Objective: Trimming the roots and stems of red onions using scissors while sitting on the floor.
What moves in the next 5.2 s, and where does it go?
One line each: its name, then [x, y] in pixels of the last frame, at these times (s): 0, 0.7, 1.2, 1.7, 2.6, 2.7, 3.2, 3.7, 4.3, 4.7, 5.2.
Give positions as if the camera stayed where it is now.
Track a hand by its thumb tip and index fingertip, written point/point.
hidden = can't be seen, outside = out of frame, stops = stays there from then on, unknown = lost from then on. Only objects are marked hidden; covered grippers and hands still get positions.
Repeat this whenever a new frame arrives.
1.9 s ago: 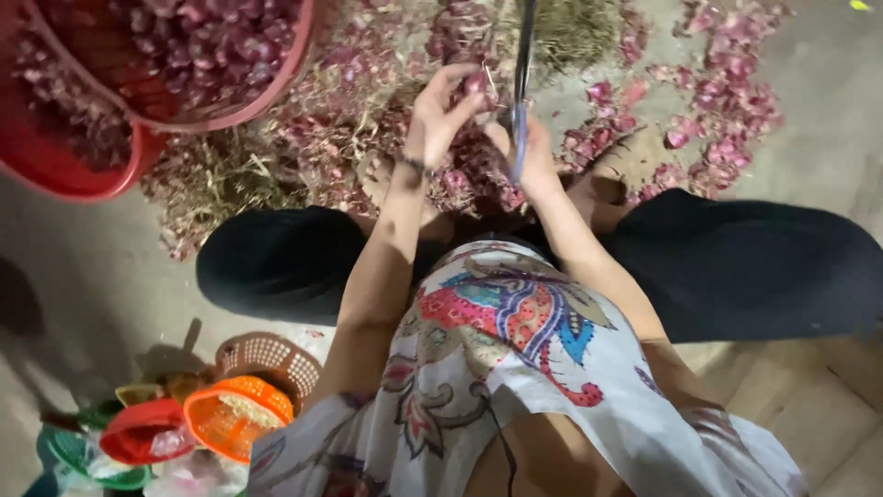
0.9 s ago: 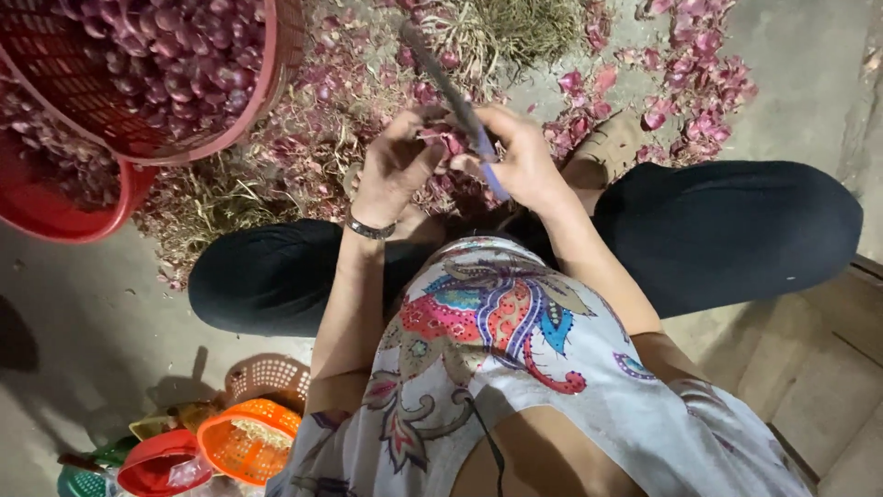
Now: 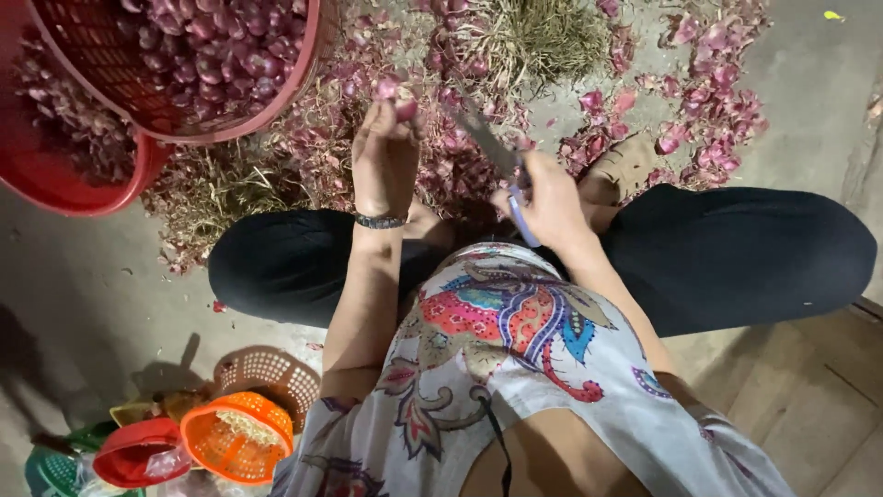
purple-handled scissors: [505, 166] [494, 157] [546, 130] [535, 131] [526, 132] [526, 129] [529, 114] [555, 88] [559, 108] stops
red onion: [397, 99] [439, 108] [490, 140] hidden hidden hidden hidden hidden hidden hidden hidden
double-bulb red onion: hidden hidden hidden hidden [494, 59] [481, 52] [421, 88] [492, 101] [498, 128] [497, 132] [497, 156]
left hand: [384, 102]/[398, 94] [444, 126]/[447, 112] [482, 150]/[487, 116] [345, 80]/[334, 61] [496, 67]/[494, 21] [489, 63]/[484, 29] [436, 87]/[428, 75] [487, 117]/[488, 76] [502, 154]/[496, 100] [485, 141]/[494, 113] [498, 151]/[498, 129]
right hand: [499, 193]/[515, 162] [485, 187]/[513, 187] [490, 162]/[507, 134] [505, 153]/[521, 145] [518, 139]/[515, 165] [517, 135]/[517, 162] [513, 117]/[525, 143] [506, 126]/[516, 93] [509, 137]/[525, 105] [508, 150]/[519, 125] [504, 150]/[504, 148]

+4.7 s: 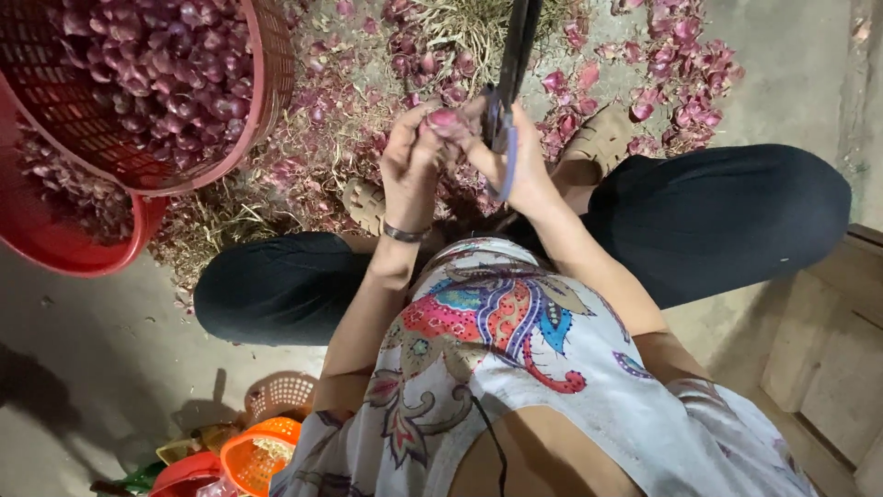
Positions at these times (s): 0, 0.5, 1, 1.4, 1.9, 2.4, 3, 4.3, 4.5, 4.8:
purple-handled scissors: [506, 94] [506, 96] [499, 109] [504, 110] [513, 112] [484, 163] [499, 111] [521, 95] [518, 96] [514, 100]
double-bulb red onion: [446, 124] [451, 148] [457, 133] [469, 122] [452, 141] [404, 105] [447, 132] [482, 146] [482, 151] [480, 157]
left hand: [433, 135]/[439, 106] [449, 143]/[444, 121] [438, 118]/[435, 110] [459, 139]/[454, 102] [428, 133]/[431, 106] [397, 120]/[384, 89] [435, 129]/[429, 104] [458, 144]/[458, 129] [464, 153]/[463, 130] [457, 159]/[461, 141]
right hand: [463, 140]/[468, 114] [458, 141]/[460, 139] [455, 157]/[468, 138] [476, 150]/[480, 145] [479, 162]/[477, 151] [482, 202]/[504, 172] [457, 164]/[481, 138] [509, 131]/[501, 151] [505, 137]/[505, 151] [504, 140]/[501, 155]

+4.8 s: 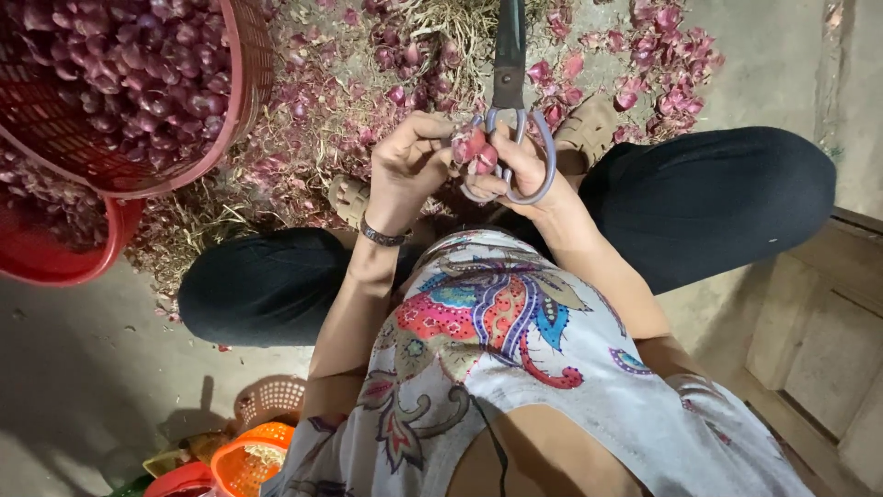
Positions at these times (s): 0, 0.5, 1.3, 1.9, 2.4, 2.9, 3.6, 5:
purple-handled scissors: [509, 91] [516, 84] [515, 96] [476, 133] [463, 121] [472, 102] [457, 121] [481, 79]
small red onion: hidden hidden hidden [405, 69] [413, 73] [394, 37] [397, 74] [436, 118]
left hand: [452, 152]/[455, 134] [448, 155]/[451, 137] [345, 111]/[331, 72] [413, 71]/[401, 45] [415, 84]/[414, 64] [396, 50]/[392, 24] [406, 92]/[390, 63] [435, 130]/[434, 99]
right hand: [499, 132]/[496, 148] [493, 119]/[494, 130] [481, 144]/[488, 118] [470, 151]/[493, 156] [454, 131]/[477, 135] [461, 128]/[485, 125] [445, 145]/[472, 150] [456, 119]/[464, 119]

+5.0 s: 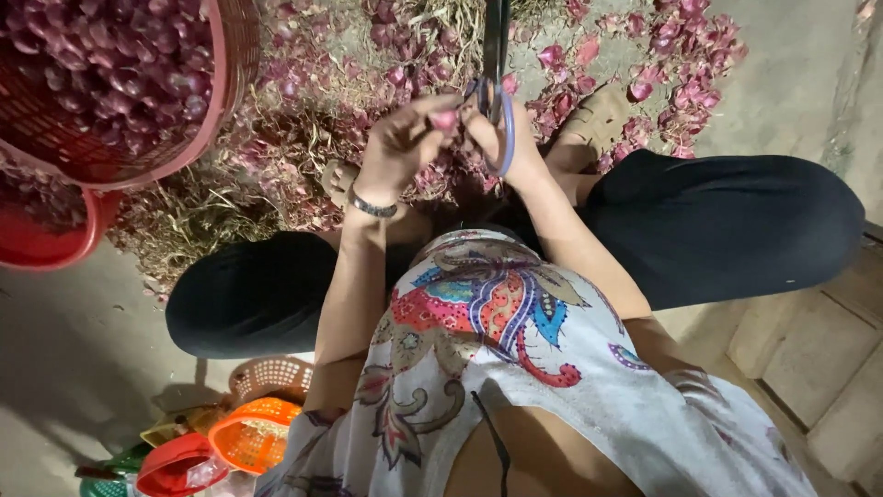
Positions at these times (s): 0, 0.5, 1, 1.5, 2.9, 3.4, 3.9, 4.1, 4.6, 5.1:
purple-handled scissors: [493, 76] [474, 110] [468, 115] [454, 108] [486, 80] [476, 91] [513, 68] [481, 83] [492, 93] [519, 85]
double-bulb red onion: hidden hidden [390, 48] [390, 59] [452, 93] [438, 105] [444, 139] [452, 125] [461, 147] [482, 139]
left hand: [442, 132]/[442, 98] [354, 19]/[355, 0] [414, 49]/[399, 23] [403, 63]/[386, 36] [453, 129]/[442, 92] [445, 127]/[425, 88] [425, 146]/[443, 110] [447, 135]/[444, 111] [473, 167]/[468, 152] [453, 170]/[442, 152]
right hand: [464, 118]/[471, 117] [464, 147]/[476, 136] [462, 129]/[477, 149] [443, 126]/[471, 135] [461, 116]/[467, 108] [453, 129]/[457, 120] [489, 96]/[494, 98] [465, 118]/[455, 112] [470, 125]/[470, 126] [486, 116]/[481, 118]

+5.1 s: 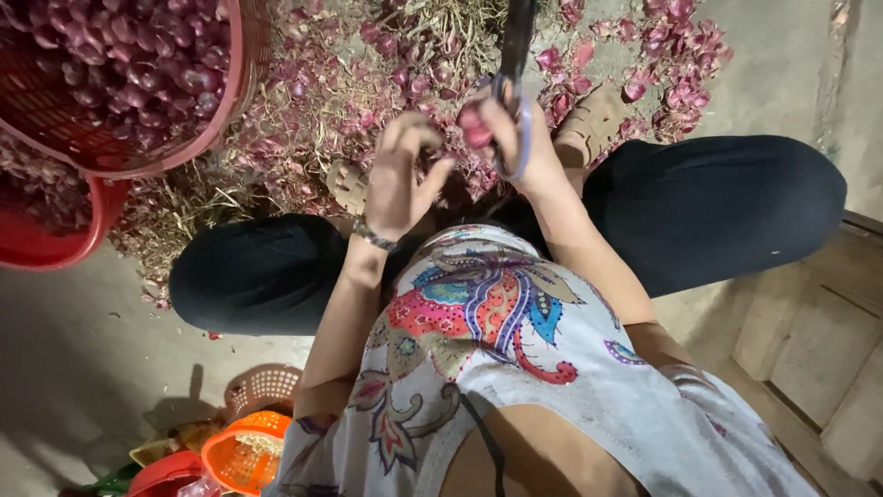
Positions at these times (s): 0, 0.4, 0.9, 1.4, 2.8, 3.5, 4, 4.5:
purple-handled scissors: [509, 72] [492, 92] [501, 101] [472, 144] [479, 130] [473, 132] [444, 112] [440, 108]
double-bulb red onion: [475, 126] [448, 126] [412, 106] [403, 94] [291, 65] hidden hidden hidden
red onion: hidden hidden hidden hidden hidden [395, 65] [394, 72] [363, 54]
left hand: [448, 159]/[437, 141] [442, 150]/[437, 96] [406, 122]/[392, 83] [405, 111]/[384, 72] [272, 72]/[273, 45] [407, 70]/[397, 46] [401, 79]/[398, 64] [366, 57]/[373, 41]
right hand: [478, 102]/[473, 106] [462, 132]/[469, 121] [475, 138]/[493, 137] [467, 182]/[482, 155] [474, 163]/[492, 155] [468, 149]/[489, 165] [434, 127]/[468, 143] [432, 142]/[468, 112]

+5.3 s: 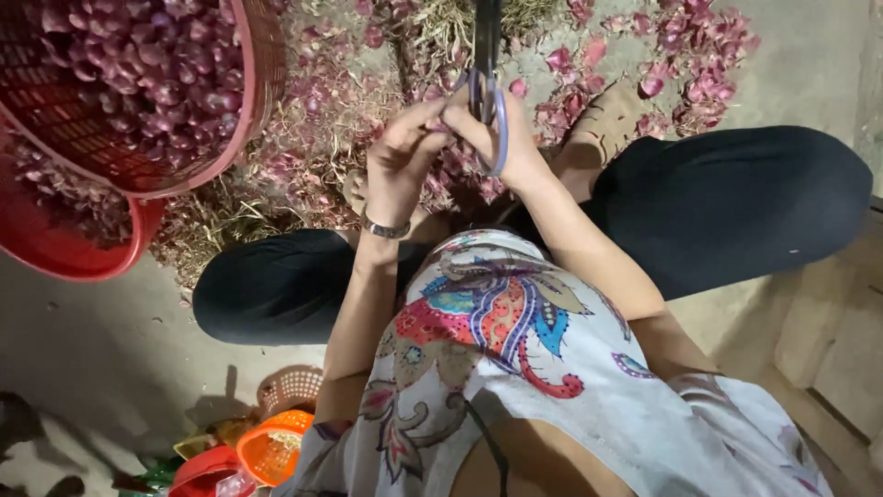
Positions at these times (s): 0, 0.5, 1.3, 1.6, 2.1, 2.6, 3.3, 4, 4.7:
purple-handled scissors: [484, 69] [488, 82] [490, 94] [510, 85] [492, 107] [516, 91] [516, 87] [485, 124] [510, 111]
red onion: [439, 124] [411, 119] [454, 145] [457, 147] [424, 144] [468, 139] [459, 145] [460, 159] [443, 141]
left hand: [446, 141]/[438, 107] [426, 134]/[408, 100] [465, 159]/[456, 117] [464, 171]/[457, 121] [441, 146]/[434, 119] [467, 157]/[460, 110] [479, 170]/[460, 122] [475, 178]/[467, 143] [456, 157]/[442, 132]
right hand: [445, 114]/[452, 109] [457, 125]/[467, 118] [444, 157]/[471, 136] [468, 130]/[477, 137] [458, 146]/[471, 145] [470, 138]/[480, 123] [478, 144]/[478, 135] [472, 162]/[485, 167] [474, 145]/[481, 137]

